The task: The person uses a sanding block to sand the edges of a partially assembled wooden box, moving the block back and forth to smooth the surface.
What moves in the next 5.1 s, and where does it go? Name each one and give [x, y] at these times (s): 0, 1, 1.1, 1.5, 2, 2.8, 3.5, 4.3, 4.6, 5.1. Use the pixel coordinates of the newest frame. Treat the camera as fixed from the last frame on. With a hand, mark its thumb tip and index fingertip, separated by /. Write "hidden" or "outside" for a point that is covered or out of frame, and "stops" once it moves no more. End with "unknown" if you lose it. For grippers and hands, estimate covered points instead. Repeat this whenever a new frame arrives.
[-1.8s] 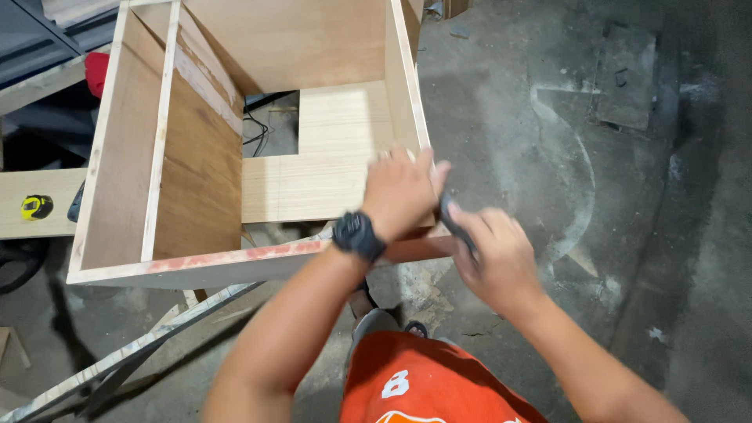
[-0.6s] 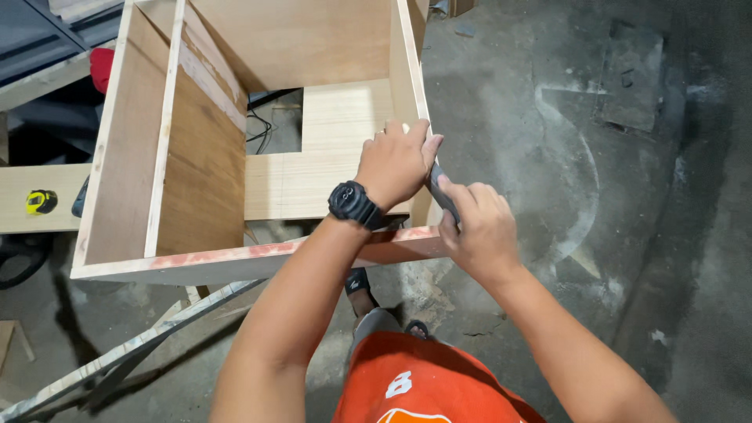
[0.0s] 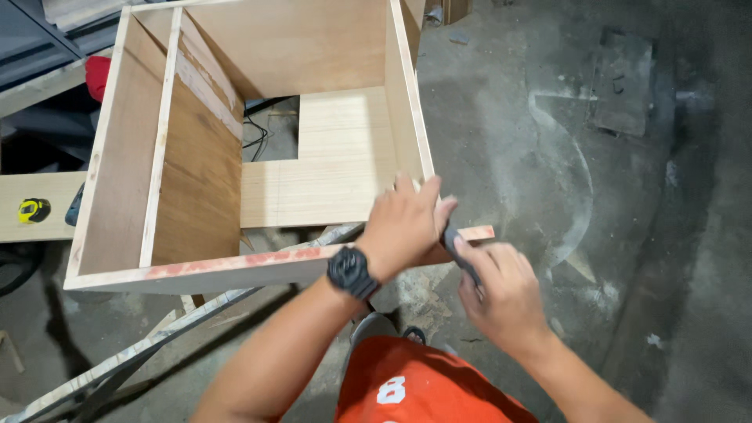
wooden sanding block with dark sandpaper: [452, 239] [439, 208] [430, 192] [427, 192] [427, 197] [426, 191] [443, 221] [447, 230] [451, 150] [550, 259]
left hand: [452, 198]/[432, 184] [439, 170]/[430, 152] [431, 154]/[421, 137] [430, 159]/[422, 142] [429, 164]/[424, 149] [425, 156]/[418, 140] [437, 179]/[434, 159] [442, 187]/[438, 167] [411, 121]/[388, 77] [377, 229]/[381, 208]
right hand: [468, 268]/[458, 244] [452, 238]/[445, 214] [444, 225]/[439, 200] [443, 228]/[439, 206] [446, 234]/[441, 214] [441, 225]/[435, 201] [456, 246]/[449, 223] [457, 253]/[453, 232] [468, 195]/[465, 160] [547, 284]/[567, 260]

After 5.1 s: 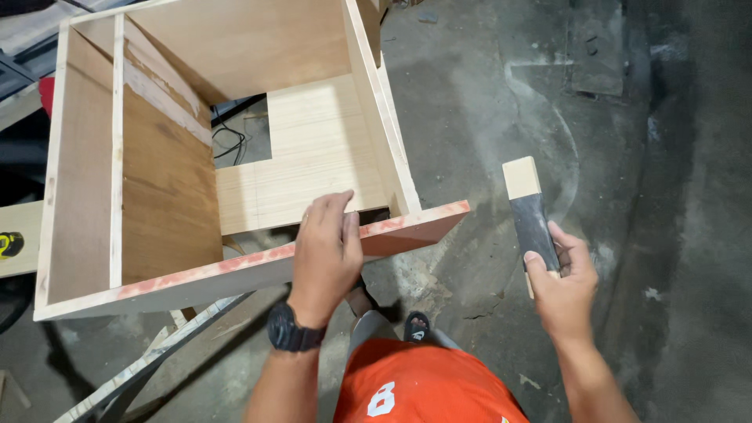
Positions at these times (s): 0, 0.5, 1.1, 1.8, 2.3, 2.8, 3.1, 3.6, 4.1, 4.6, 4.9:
wooden sanding block with dark sandpaper: [532, 228] [502, 215] [509, 210] [504, 223] [515, 228] [502, 232] [492, 229] [477, 211] [397, 161] [392, 143] [410, 197]
left hand: [351, 218]/[353, 196] [346, 227]/[351, 205] [374, 224]/[371, 204] [440, 250]/[413, 196] [456, 271]/[447, 229] [420, 212]/[418, 180] [373, 175]/[356, 189] [376, 191]/[370, 180] [353, 177]/[362, 170] [363, 185]/[371, 181] [369, 196]/[377, 191]
right hand: [532, 253]/[550, 226] [506, 247]/[525, 216] [510, 243]/[533, 213] [507, 258]/[527, 225] [517, 264]/[539, 230] [507, 265]/[526, 228] [509, 259]/[508, 221] [487, 235]/[493, 196] [419, 193]/[405, 163] [412, 180]/[401, 152] [423, 226]/[413, 203]

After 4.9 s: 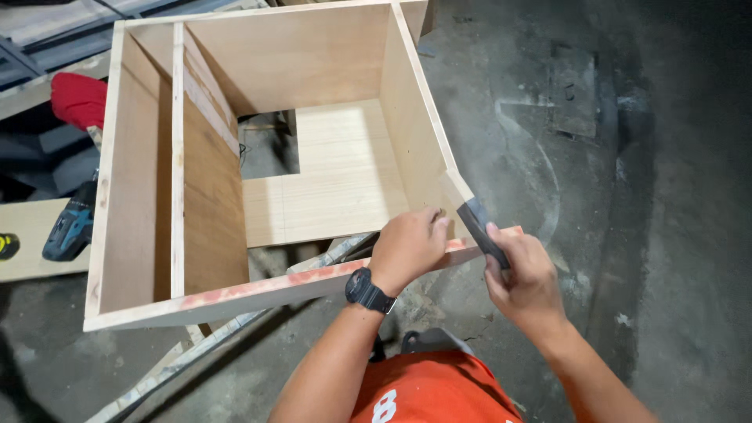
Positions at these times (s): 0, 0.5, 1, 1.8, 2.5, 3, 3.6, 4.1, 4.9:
wooden sanding block with dark sandpaper: [478, 223] [476, 218] [478, 220] [459, 176] [476, 215] [476, 213] [459, 173] [459, 166] [475, 214]
left hand: [446, 220]/[442, 215] [455, 252]/[439, 254] [451, 251]/[442, 257] [451, 254]/[445, 258] [452, 249]/[443, 258] [451, 256]/[444, 258] stops
right hand: [488, 250]/[483, 229] [490, 248]/[484, 223] [488, 248]/[481, 231] [471, 214]/[468, 191] [483, 244]/[480, 221] [483, 241]/[479, 218] [468, 208]/[468, 182] [468, 204]/[467, 179] [485, 248]/[482, 225]

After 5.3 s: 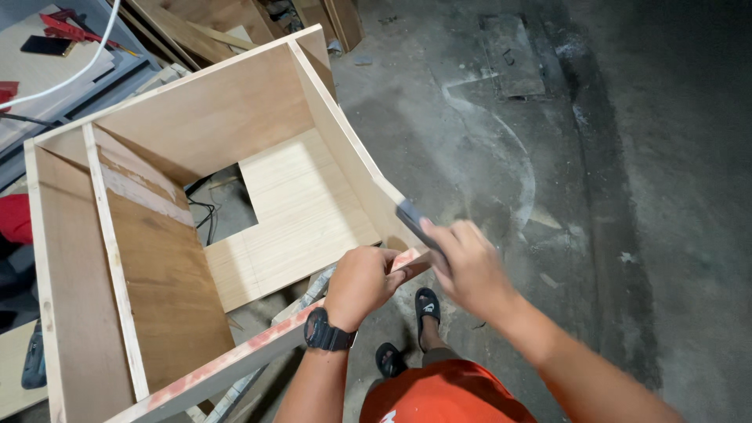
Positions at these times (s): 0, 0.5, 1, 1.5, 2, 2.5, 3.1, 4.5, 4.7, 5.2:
wooden sanding block with dark sandpaper: [415, 221] [418, 223] [419, 223] [424, 223] [421, 227] [422, 230] [399, 197] [398, 208] [400, 205] [411, 221]
right hand: [433, 250]/[421, 230] [436, 253]/[425, 233] [437, 255]/[425, 232] [439, 252]/[429, 233] [440, 252]/[429, 237] [438, 258]/[427, 239] [420, 231]/[410, 209] [420, 235]/[409, 216] [424, 239]/[411, 219] [434, 249]/[420, 231]

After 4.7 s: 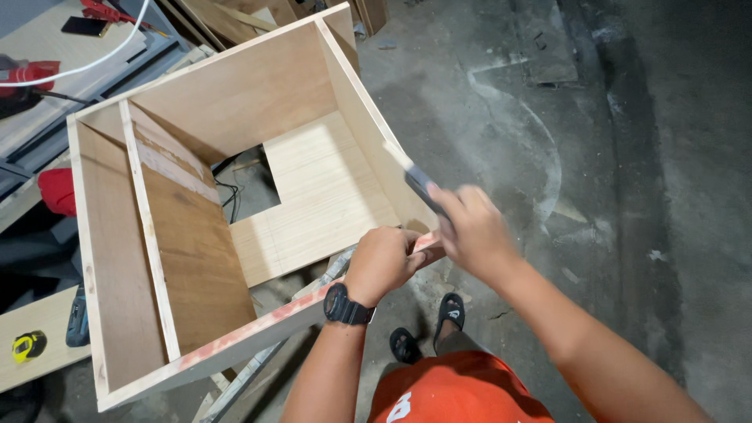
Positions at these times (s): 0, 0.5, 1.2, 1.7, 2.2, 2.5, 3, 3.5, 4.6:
wooden sanding block with dark sandpaper: [423, 188] [434, 204] [426, 188] [420, 183] [420, 182] [443, 215] [438, 209] [428, 193] [444, 212]
left hand: [421, 257]/[419, 257] [421, 258]/[412, 263] [421, 255]/[416, 259] [420, 257]/[414, 261] [420, 255]/[416, 259] [422, 257]/[417, 256] [421, 254]/[414, 261] [419, 254]/[412, 262] [412, 252]/[405, 248]
right hand: [446, 223]/[434, 202] [457, 233]/[443, 214] [448, 219]/[438, 200] [445, 220]/[434, 196] [444, 217]/[431, 193] [461, 244]/[450, 224] [459, 242]/[448, 219] [450, 230]/[440, 207] [464, 245]/[454, 220]

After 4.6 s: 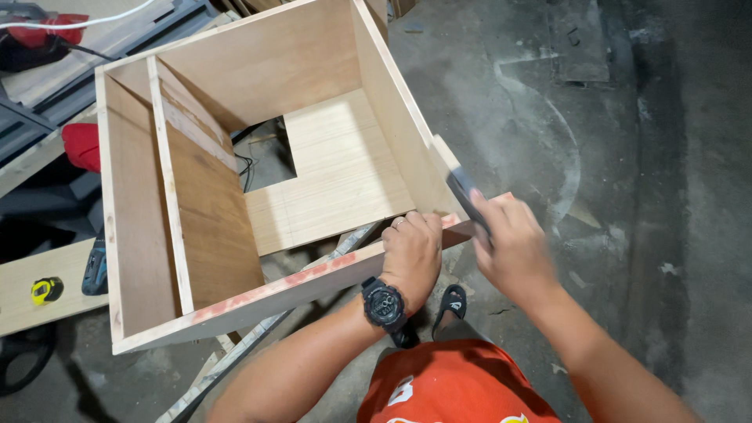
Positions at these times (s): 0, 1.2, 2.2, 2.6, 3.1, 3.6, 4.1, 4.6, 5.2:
wooden sanding block with dark sandpaper: [465, 193] [456, 176] [443, 150] [464, 189] [459, 189] [459, 196] [467, 195] [473, 208] [460, 196]
right hand: [482, 228]/[475, 202] [473, 209]/[467, 184] [459, 196]/[451, 136] [484, 218]/[469, 177] [477, 224]/[462, 176] [483, 225]/[463, 184] [485, 228]/[468, 183] [486, 235]/[475, 198] [479, 223]/[466, 184]

